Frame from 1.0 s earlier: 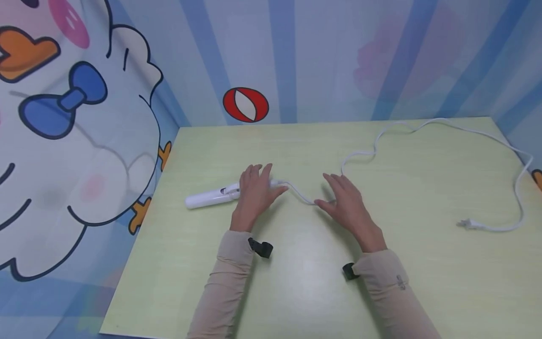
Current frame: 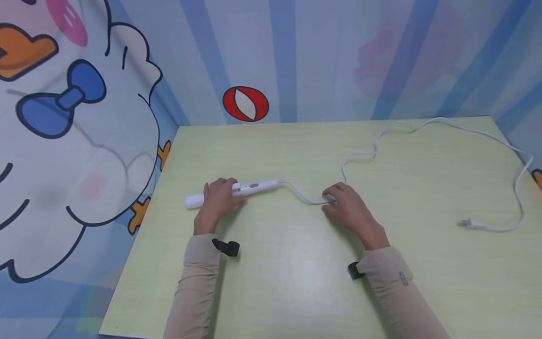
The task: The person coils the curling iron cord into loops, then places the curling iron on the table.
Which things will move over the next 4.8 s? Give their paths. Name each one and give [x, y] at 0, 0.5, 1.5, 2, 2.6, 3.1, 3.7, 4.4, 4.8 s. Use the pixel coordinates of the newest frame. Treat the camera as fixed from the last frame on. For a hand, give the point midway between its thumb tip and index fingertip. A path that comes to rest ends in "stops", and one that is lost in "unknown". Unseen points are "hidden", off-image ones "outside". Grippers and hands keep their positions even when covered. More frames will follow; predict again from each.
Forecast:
white curling iron with cord: [236, 191] [235, 191] [236, 190] [243, 181] [263, 178] [281, 187] [297, 201] [302, 205] [294, 191]
left hand: [243, 189] [240, 191] [240, 189] [246, 180] [265, 180] [281, 188] [294, 203] [296, 208] [289, 194]

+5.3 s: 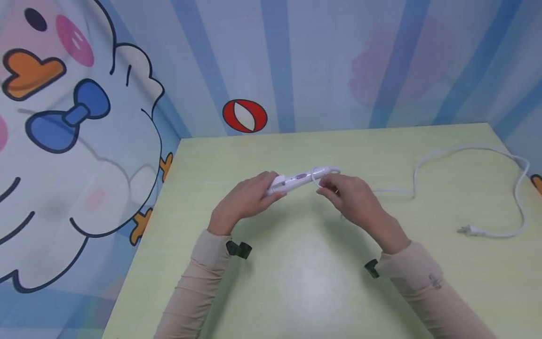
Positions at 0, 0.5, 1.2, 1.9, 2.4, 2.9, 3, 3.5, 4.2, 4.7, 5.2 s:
white curling iron with cord: [279, 185] [279, 183] [281, 185] [282, 192] [283, 198] [285, 210] [285, 211] [284, 195] [276, 175] [279, 180] [278, 194]
left hand: [280, 189] [280, 188] [284, 187] [283, 192] [282, 200] [286, 210] [287, 210] [286, 197] [279, 176] [281, 182] [280, 196]
right hand: [315, 190] [313, 192] [315, 191] [323, 188] [327, 185] [322, 182] [322, 181] [326, 176] [314, 179] [313, 186] [322, 188]

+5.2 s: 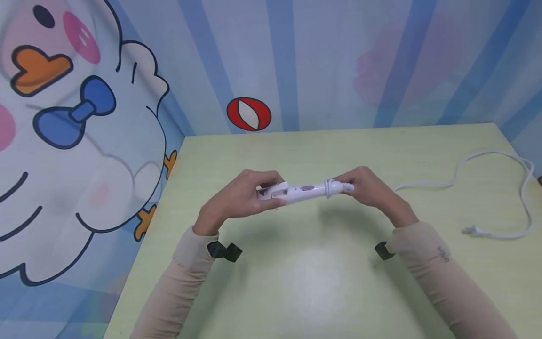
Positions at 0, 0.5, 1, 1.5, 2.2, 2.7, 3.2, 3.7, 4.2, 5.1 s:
white curling iron with cord: [281, 193] [288, 201] [286, 192] [279, 176] [280, 180] [284, 195] [288, 206] [285, 192] [283, 174] [289, 188]
left hand: [283, 195] [288, 203] [287, 193] [280, 178] [283, 181] [285, 194] [288, 207] [287, 192] [284, 175] [293, 189]
right hand: [326, 188] [324, 175] [321, 174] [312, 173] [313, 180] [319, 179] [319, 174] [318, 172] [312, 174] [319, 180]

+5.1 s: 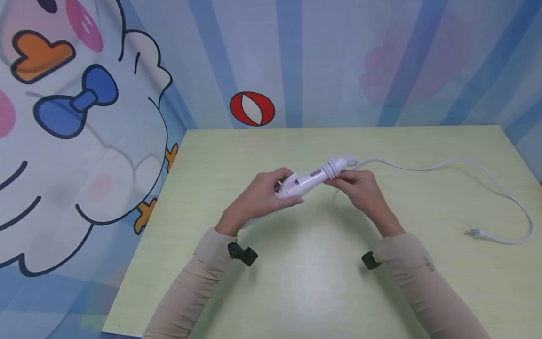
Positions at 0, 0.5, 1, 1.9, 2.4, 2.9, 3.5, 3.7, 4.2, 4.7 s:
white curling iron with cord: [292, 186] [293, 194] [297, 203] [298, 200] [293, 187] [289, 168] [292, 173] [292, 175] [302, 194] [304, 205]
left hand: [296, 187] [297, 197] [300, 205] [299, 201] [295, 187] [290, 173] [295, 177] [295, 180] [303, 198] [304, 206]
right hand: [323, 179] [333, 180] [328, 175] [328, 165] [322, 166] [318, 171] [321, 175] [321, 175] [322, 176] [326, 173]

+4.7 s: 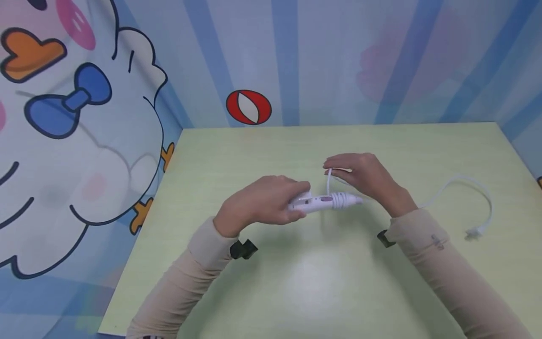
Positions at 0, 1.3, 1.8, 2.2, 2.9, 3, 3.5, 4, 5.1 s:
white curling iron with cord: [301, 203] [294, 174] [297, 173] [299, 176] [296, 181] [295, 180] [292, 182] [290, 186] [294, 207]
left hand: [301, 205] [294, 175] [298, 177] [300, 178] [299, 183] [299, 183] [296, 183] [294, 187] [298, 208]
right hand: [323, 172] [317, 171] [317, 172] [320, 174] [321, 175] [320, 175] [316, 175] [314, 178] [310, 190]

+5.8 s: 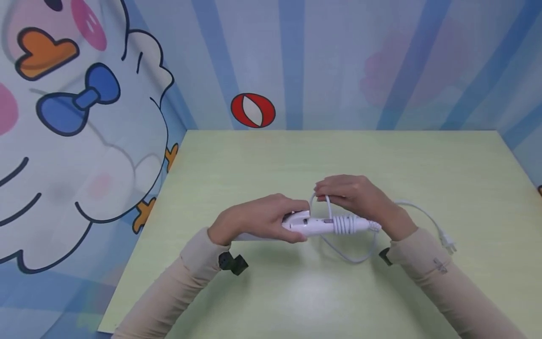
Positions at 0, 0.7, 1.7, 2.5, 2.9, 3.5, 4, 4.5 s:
white curling iron with cord: [301, 225] [298, 223] [294, 217] [293, 214] stops
left hand: [303, 225] [298, 224] [294, 218] [291, 215] stops

